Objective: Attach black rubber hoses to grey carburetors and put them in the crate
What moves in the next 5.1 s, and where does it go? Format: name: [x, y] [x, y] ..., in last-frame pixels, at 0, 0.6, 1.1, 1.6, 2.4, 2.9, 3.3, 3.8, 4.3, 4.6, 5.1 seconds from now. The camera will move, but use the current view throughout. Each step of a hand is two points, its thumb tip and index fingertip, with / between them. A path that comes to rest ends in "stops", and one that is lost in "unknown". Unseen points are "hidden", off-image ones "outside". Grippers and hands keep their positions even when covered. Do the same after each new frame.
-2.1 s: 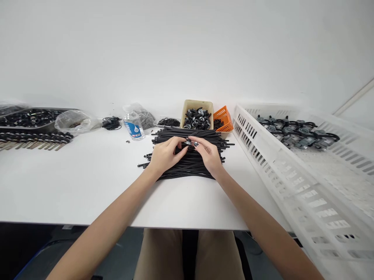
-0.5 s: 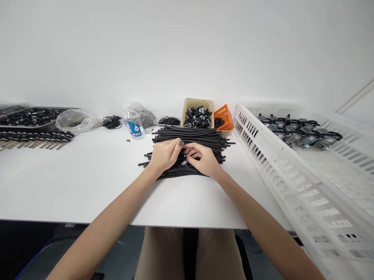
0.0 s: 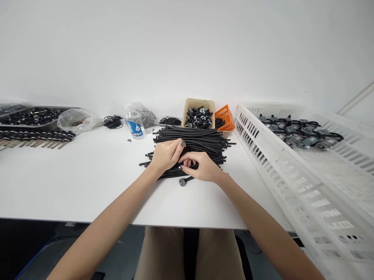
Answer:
short black rubber hose with metal cap: [186, 180] [185, 178] [192, 151] [184, 162] [187, 155] [189, 151] [192, 148] [194, 145] [194, 146] [193, 146] [192, 148]
left hand: [182, 143]/[183, 149] [182, 143]/[183, 149] [182, 141]/[183, 146] [173, 134]/[177, 140] [173, 134]/[177, 140] [178, 138]/[180, 144] [178, 138]/[181, 144] [185, 145]/[185, 148] [187, 149]/[187, 148] stops
right hand: [183, 167]/[179, 165] [181, 179]/[183, 183] [192, 145]/[194, 148] [182, 157]/[181, 159] [186, 152]/[187, 151] [188, 149]/[189, 148] [191, 145]/[193, 146] [201, 141]/[198, 138] [202, 144]/[201, 138] [197, 146]/[196, 140] [191, 147]/[190, 143]

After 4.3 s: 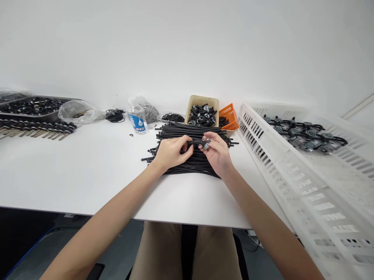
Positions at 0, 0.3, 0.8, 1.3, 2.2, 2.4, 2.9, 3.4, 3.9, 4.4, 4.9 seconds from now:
short black rubber hose with metal cap: [199, 143] [197, 143] [196, 145] [195, 150] [194, 154] [194, 155] [193, 158] [193, 159] [194, 151] [193, 154] [193, 155]
left hand: [191, 146]/[191, 144] [191, 145]/[191, 145] [192, 145]/[192, 143] [190, 145]/[193, 142] [192, 152]/[196, 147] [194, 152]/[196, 148] [195, 154]/[195, 152] [194, 154]/[194, 153] [195, 151]/[193, 150] [198, 154]/[194, 151] [197, 155]/[194, 152]
right hand: [207, 141]/[206, 135] [201, 143]/[201, 138] [196, 144]/[195, 140] [194, 146]/[195, 143] [194, 151]/[194, 150] [194, 151]/[196, 152] [194, 152]/[199, 155] [195, 153]/[198, 155] [194, 150]/[195, 147] [197, 149]/[192, 151] [196, 150]/[191, 151]

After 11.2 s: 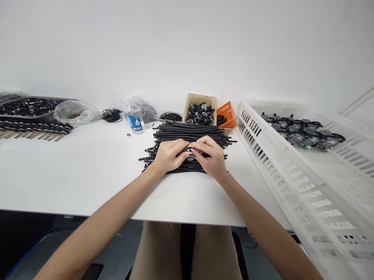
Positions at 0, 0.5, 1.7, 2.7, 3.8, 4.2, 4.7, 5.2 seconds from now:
short black rubber hose with metal cap: [191, 155] [190, 155] [191, 153] [207, 145] [207, 158] stops
grey carburetor: hidden [102, 151] [116, 149] [194, 175] stops
left hand: [191, 153]/[189, 151] [160, 153]/[163, 150] [112, 159]/[104, 164] [202, 183]/[199, 162] [197, 178]/[199, 163] stops
right hand: [193, 149]/[187, 148] [193, 148]/[187, 148] [193, 148]/[190, 146] [213, 137]/[213, 138] [209, 149]/[213, 148] [210, 151]/[213, 149] [207, 153]/[211, 151] [210, 149]/[214, 148]

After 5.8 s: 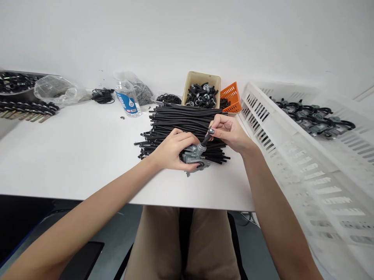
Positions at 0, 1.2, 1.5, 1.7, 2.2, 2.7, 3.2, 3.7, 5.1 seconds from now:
right hand: [210, 132]/[215, 132] [207, 133]/[212, 127] [208, 132]/[210, 129] [202, 149]/[202, 140] [205, 151]/[202, 140] [204, 150]/[198, 133] [205, 151]/[193, 127] [204, 152]/[199, 142] [196, 151]/[198, 144]

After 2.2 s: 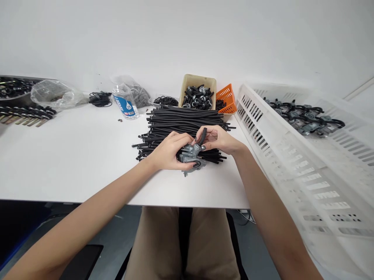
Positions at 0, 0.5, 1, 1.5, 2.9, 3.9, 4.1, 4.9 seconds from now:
right hand: [201, 151]/[198, 141] [200, 150]/[194, 135] [201, 152]/[190, 129] [200, 152]/[195, 143] [192, 152]/[195, 145] [193, 151]/[195, 144] [198, 149]/[199, 148] [202, 152]/[201, 148]

